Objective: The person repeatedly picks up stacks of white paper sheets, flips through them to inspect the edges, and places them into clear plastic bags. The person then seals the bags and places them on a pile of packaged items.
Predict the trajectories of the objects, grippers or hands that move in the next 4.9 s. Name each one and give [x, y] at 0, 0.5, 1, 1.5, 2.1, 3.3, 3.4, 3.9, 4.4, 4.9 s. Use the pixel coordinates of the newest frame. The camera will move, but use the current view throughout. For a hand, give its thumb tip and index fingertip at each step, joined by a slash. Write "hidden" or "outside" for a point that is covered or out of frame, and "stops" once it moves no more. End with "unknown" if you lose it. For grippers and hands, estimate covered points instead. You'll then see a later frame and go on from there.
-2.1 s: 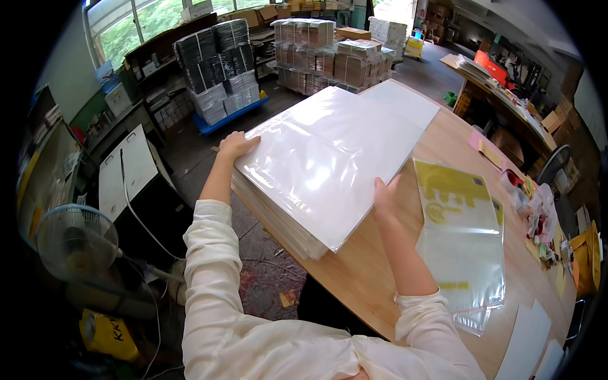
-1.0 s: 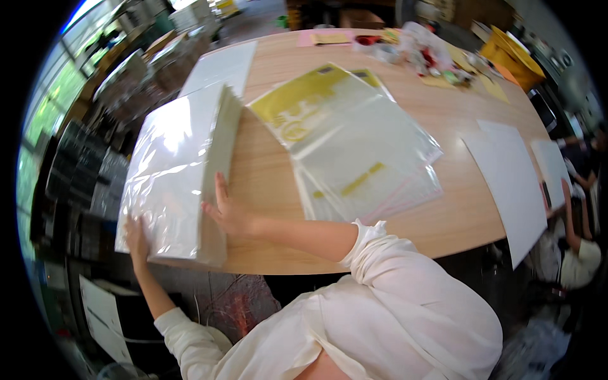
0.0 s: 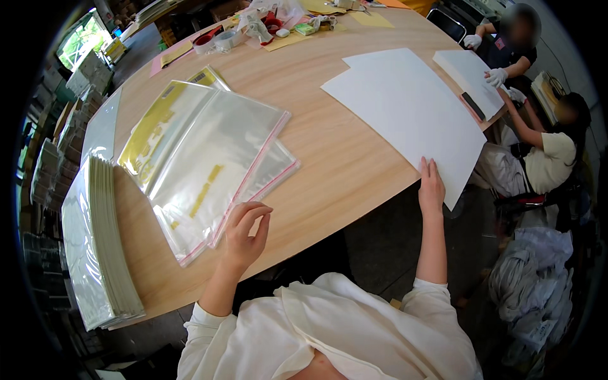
stack of large white paper sheets: [410, 122] [417, 115] [374, 154] [374, 155] [400, 135] [154, 143] [153, 143] [156, 165] [187, 180] [177, 180]
left hand: [266, 215]/[268, 210] [298, 197]/[300, 190] [306, 108]/[296, 92] [319, 126]/[310, 105] [322, 97]/[308, 86] [113, 213]/[105, 204] [111, 212]/[104, 204] [120, 217]/[111, 214] [135, 226]/[126, 224] [125, 200]/[118, 199]
right hand: [428, 178]/[426, 159] [442, 171]/[440, 159] [396, 239]/[394, 226] [442, 212]/[437, 208] [462, 229]/[468, 215] [317, 103]/[318, 85] [319, 101]/[319, 84] [333, 105]/[338, 80] [354, 93]/[354, 81] [298, 102]/[301, 99]

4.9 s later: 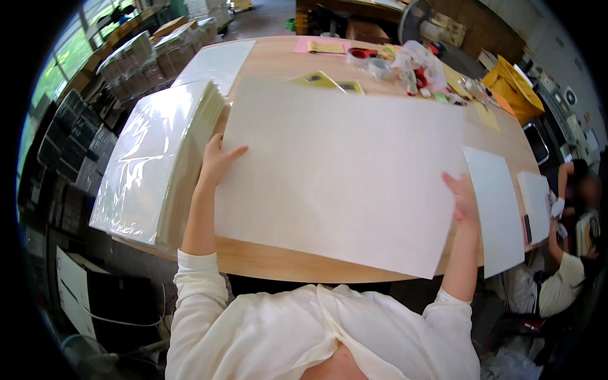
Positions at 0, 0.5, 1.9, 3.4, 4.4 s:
stack of large white paper sheets: [337, 176] [337, 204] [350, 207] [354, 203] [358, 204]
left hand: [245, 149]/[232, 141] [389, 221]/[386, 208] [368, 226]/[369, 198] [368, 223]/[367, 198] [379, 224]/[377, 197]
right hand: [444, 174]/[441, 170] [434, 191]/[418, 188] [376, 229]/[380, 196] [376, 229]/[389, 191] [383, 232]/[392, 197]

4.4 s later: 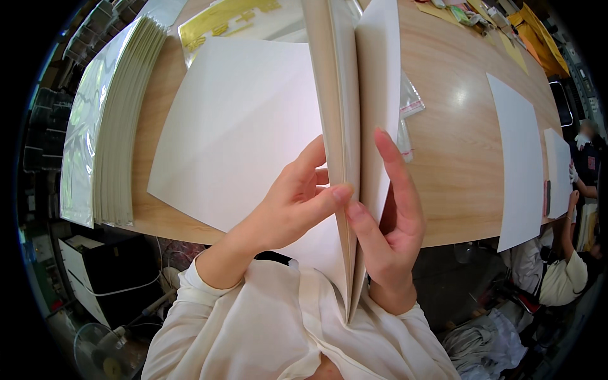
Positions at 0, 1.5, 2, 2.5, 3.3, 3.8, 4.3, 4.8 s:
right hand: [356, 204]/[378, 136] [358, 210]/[377, 138] [358, 210]/[376, 139] [355, 209]/[418, 127] [349, 208]/[415, 126] unknown

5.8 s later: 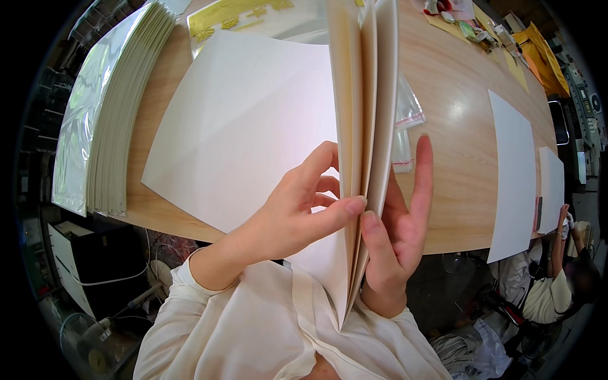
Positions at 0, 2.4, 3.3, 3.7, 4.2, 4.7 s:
stack of large white paper sheets: [309, 142] [290, 144] [288, 144] [288, 144] [289, 142] [304, 147]
left hand: [362, 202]/[356, 170] [339, 202]/[341, 143] [340, 200]/[342, 143] [341, 199]/[343, 141] [336, 179]/[340, 138] [365, 177]/[360, 158]

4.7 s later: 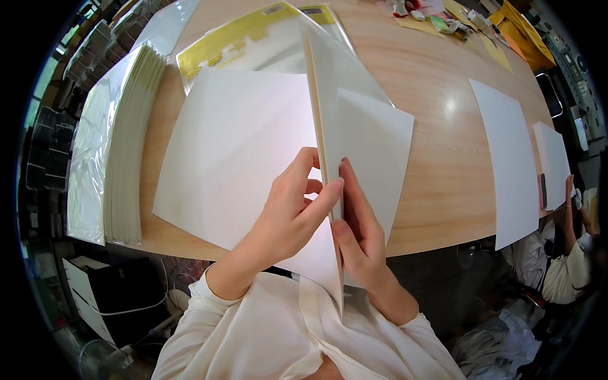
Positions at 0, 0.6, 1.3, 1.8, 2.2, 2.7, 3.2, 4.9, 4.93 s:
large white paper sheet: hidden hidden hidden hidden hidden hidden [435, 219] [499, 163] [503, 165]
left hand: [340, 184]/[335, 168] [340, 211]/[316, 166] [325, 214]/[303, 167] [326, 216]/[301, 167] [321, 215]/[299, 168] [322, 215]/[302, 169] [336, 160]/[336, 153] [197, 156]/[180, 144] [194, 153]/[177, 142]
right hand: [338, 221]/[348, 169] [337, 239]/[332, 178] unknown

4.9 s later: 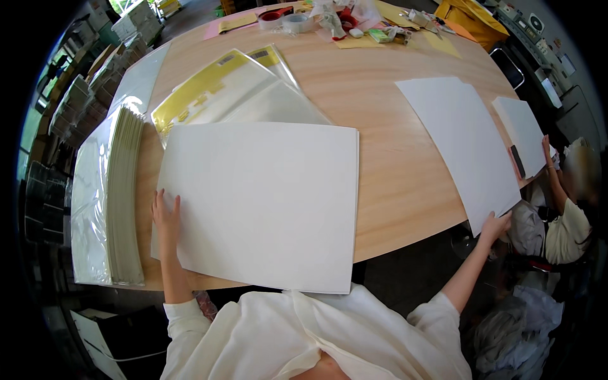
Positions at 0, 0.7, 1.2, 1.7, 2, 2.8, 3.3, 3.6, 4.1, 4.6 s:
stack of large white paper sheets: [260, 202] [256, 200] [248, 168] [221, 126] [225, 121] [342, 180] [371, 199] [370, 199] [368, 195] [348, 199]
large white paper sheet: [460, 149] [441, 145] stops
clear plastic bag with yellow print: [241, 96] [241, 96] [241, 96] [241, 96] [241, 96] [241, 96] [244, 127] [230, 110] [226, 111] [230, 107]
left hand: [177, 200]/[162, 192] [179, 191]/[162, 184] [153, 171]/[150, 163] [133, 196]/[124, 189] [148, 202]/[140, 196] [244, 206]/[228, 212] [232, 162]/[222, 142] [219, 137]/[208, 119] [223, 157]/[223, 145] [213, 139]/[216, 137]
right hand: [485, 206]/[496, 199] [352, 173]/[350, 163] [387, 170]/[392, 144] [405, 164]/[421, 139] [392, 165]/[407, 141] [465, 209]/[469, 190] [457, 237]/[457, 225] [456, 239]/[456, 228] [456, 239]/[457, 225] [445, 228]/[442, 216]

